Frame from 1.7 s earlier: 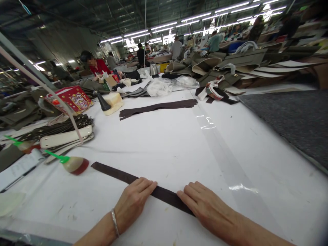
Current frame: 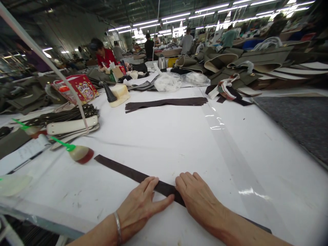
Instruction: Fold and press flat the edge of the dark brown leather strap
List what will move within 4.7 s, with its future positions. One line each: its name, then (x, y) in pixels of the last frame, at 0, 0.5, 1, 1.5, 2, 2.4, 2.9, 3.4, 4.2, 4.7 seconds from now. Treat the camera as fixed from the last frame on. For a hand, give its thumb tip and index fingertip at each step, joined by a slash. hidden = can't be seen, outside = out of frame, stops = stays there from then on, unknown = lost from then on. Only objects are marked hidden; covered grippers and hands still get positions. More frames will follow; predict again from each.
dark brown leather strap: (165, 189) (168, 189) (170, 190) (171, 189) (172, 188) (185, 193) (191, 195) (178, 192) (189, 198) (195, 200)
left hand: (151, 196)/(174, 195) (151, 195)/(167, 191) (153, 195)/(168, 189) (152, 195)/(168, 183) (155, 193)/(180, 186) (172, 195)/(185, 189) (180, 196)/(201, 193) (190, 202)/(215, 197) (210, 211)/(228, 203) (213, 210)/(243, 207)

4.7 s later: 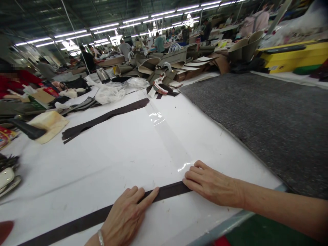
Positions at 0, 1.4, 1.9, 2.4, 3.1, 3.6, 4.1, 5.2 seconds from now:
dark brown leather strap: (108, 213) (124, 191) (116, 198) (120, 194) (123, 192) (118, 194) (106, 212) (108, 207)
left hand: (141, 205)/(158, 188) (142, 204)/(161, 192) (158, 219)/(163, 205) (166, 201)/(180, 185) (174, 202)/(183, 189) (165, 206)/(175, 190) (151, 212)/(164, 195) (137, 211)/(148, 193)
right hand: (191, 184)/(191, 188) (207, 184)/(194, 180) (207, 189)/(192, 182) (208, 189)/(193, 182) (212, 175)/(191, 171) (207, 187)/(189, 181) (194, 195)/(178, 189) (206, 191)/(194, 179)

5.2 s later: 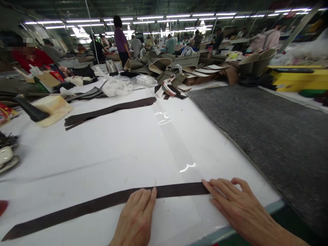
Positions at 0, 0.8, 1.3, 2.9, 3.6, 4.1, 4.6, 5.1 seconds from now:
dark brown leather strap: (117, 198) (127, 196) (118, 204) (132, 213) (133, 216) (153, 238) (192, 196) outside
left hand: (145, 206)/(156, 190) (84, 225)/(82, 200) (151, 219)/(150, 190) unknown
right hand: (215, 195)/(203, 182) (196, 208)/(188, 186) (185, 211)/(176, 188) (230, 202)/(228, 203) (231, 204)/(230, 206) (208, 202)/(205, 204) (199, 193)/(197, 196) (197, 198)/(196, 206)

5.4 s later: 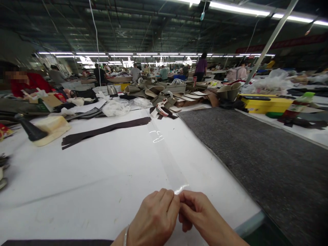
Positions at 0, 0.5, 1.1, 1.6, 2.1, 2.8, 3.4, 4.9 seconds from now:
dark brown leather strap: (97, 243) (169, 209) (147, 239) (170, 218) outside outside outside outside
left hand: (174, 205)/(178, 207) (164, 195)/(168, 194) (168, 206)/(166, 196) (169, 203)/(172, 211) (166, 206)/(170, 217) (165, 208)/(169, 218) (162, 208)/(167, 217) (156, 205)/(157, 209)
right hand: (176, 203)/(175, 211) (177, 206)/(178, 211) (176, 201)/(180, 205) (172, 205)/(173, 212) (172, 211)/(172, 217) (172, 211)/(171, 218) (170, 211)/(170, 218) (176, 207)/(178, 217)

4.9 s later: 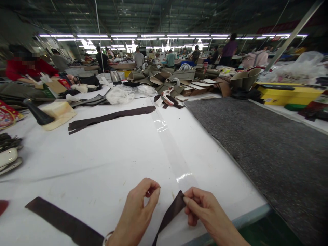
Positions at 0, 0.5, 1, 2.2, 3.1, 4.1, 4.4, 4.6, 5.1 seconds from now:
dark brown leather strap: (98, 241) (121, 242) (115, 196) (116, 193) (118, 188) (120, 186) stops
left hand: (160, 191)/(161, 196) (159, 223)/(165, 216) (65, 180)/(70, 179) (167, 211)/(177, 201) (167, 204)/(172, 192) (169, 205)/(176, 192) (170, 208)/(178, 192) (171, 207)/(180, 192) (172, 207)/(183, 194)
right hand: (182, 195)/(183, 205) (188, 185)/(191, 190) (183, 199)/(183, 200) (179, 190)/(179, 195) (184, 195)/(180, 194) (189, 200)/(185, 201) (189, 201)/(183, 197) (192, 200)/(183, 195) (206, 199)/(192, 191)

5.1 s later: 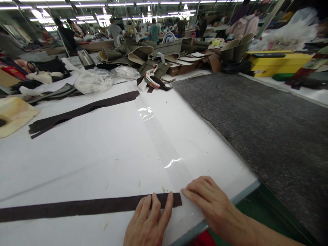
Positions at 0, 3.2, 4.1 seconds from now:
dark brown leather strap: (85, 207) (61, 133) (73, 101)
left hand: (158, 215)/(171, 196) outside (11, 115)/(11, 115)
right hand: (198, 200)/(181, 192) (113, 111)/(122, 116) (115, 89)/(115, 91)

